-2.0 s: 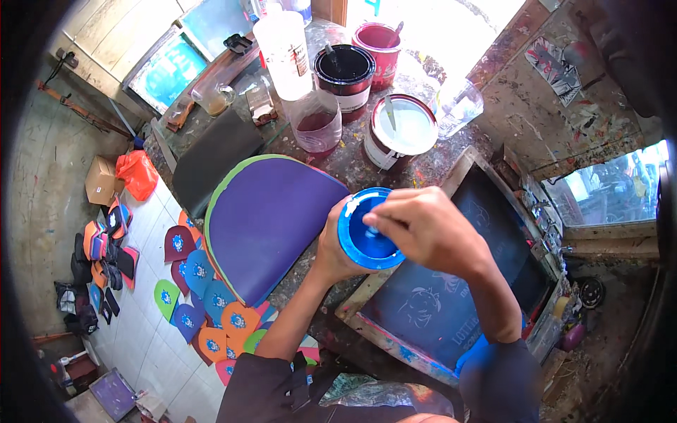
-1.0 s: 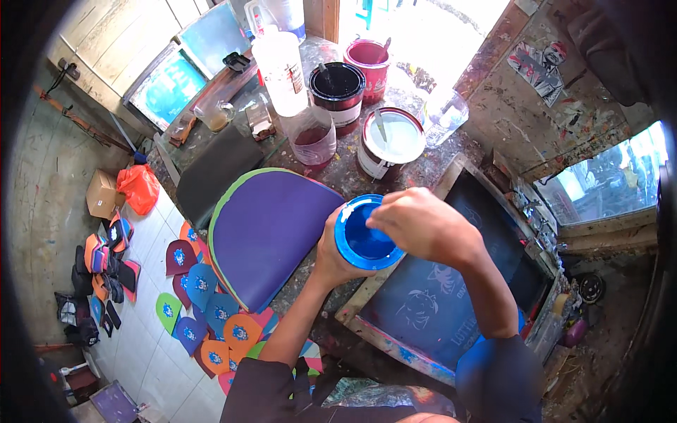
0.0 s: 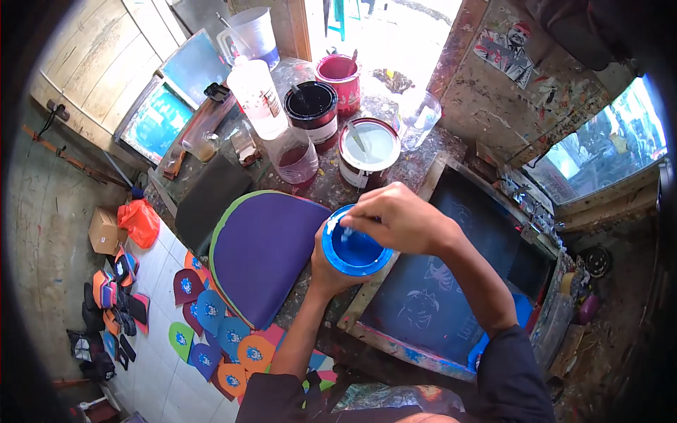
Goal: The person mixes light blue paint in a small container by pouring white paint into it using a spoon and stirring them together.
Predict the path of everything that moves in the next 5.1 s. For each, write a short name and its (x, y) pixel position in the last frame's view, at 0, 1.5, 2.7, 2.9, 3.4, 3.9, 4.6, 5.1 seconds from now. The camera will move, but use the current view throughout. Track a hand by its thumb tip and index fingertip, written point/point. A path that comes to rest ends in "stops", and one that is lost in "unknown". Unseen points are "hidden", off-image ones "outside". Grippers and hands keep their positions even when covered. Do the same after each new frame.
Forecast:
paint-covered metal spoon: (347, 231) (347, 232) (355, 232) (362, 234) (353, 235) (362, 217) (361, 230) (360, 242)
right hand: (349, 229)/(359, 232) (351, 223)/(359, 227) (355, 224)/(368, 228) (354, 228)/(369, 235) (356, 214)/(366, 221) (356, 214)/(363, 217) (356, 225)/(363, 228) (358, 229)/(363, 229)

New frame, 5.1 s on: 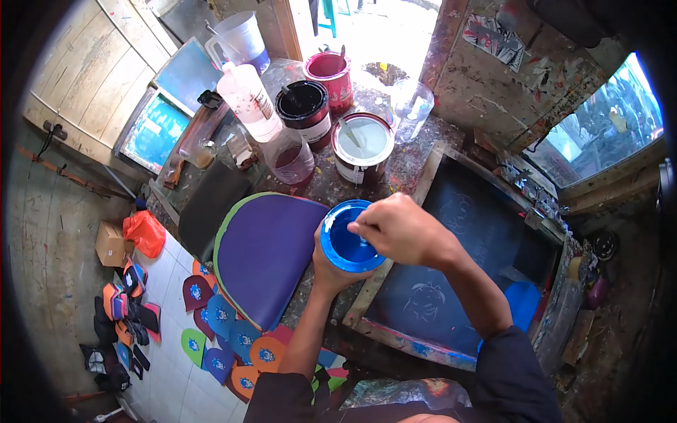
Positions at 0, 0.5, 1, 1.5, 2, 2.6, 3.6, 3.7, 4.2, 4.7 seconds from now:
small blue paint container: (355, 237) (357, 236) (360, 237) (371, 252) (375, 257) (374, 257) (370, 262) (366, 265) (363, 249) (370, 241)
paint-covered metal spoon: (361, 238) (358, 220) (364, 219) (386, 212) (393, 214) (392, 219) (368, 208) (366, 210) (362, 228) (353, 229)
left hand: (378, 264)/(335, 217) (377, 264)/(334, 217) (380, 265)/(333, 216) (375, 265)/(334, 221) (371, 270)/(337, 225) (370, 269)/(336, 225) (364, 257)/(332, 226) (353, 246)/(333, 226) (367, 258)/(331, 220) (378, 263)/(338, 225)
right hand: (358, 225)/(363, 224) (361, 213)/(363, 213) (361, 221)/(368, 222) (408, 171)/(403, 185) (417, 157)/(408, 176) (415, 159)/(407, 179) (374, 195)/(379, 198) (368, 203)/(373, 201) (360, 220)/(368, 215) (355, 236)/(355, 228)

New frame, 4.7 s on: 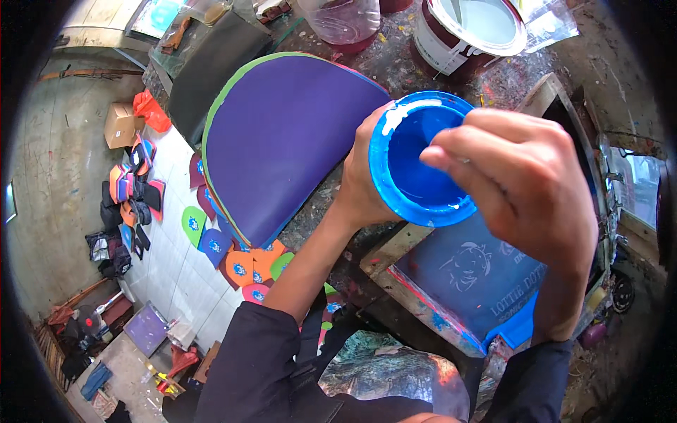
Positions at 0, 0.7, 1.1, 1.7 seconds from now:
paint-covered metal spoon: (436, 148) (433, 145) (433, 130) (444, 156)
left hand: (431, 196)/(390, 122) (438, 201)/(392, 110) (442, 200)/(395, 107) (418, 221)/(409, 98)
right hand: (435, 162)/(439, 146) (432, 162)/(441, 152) (443, 142)/(445, 133) (458, 154)/(457, 145)

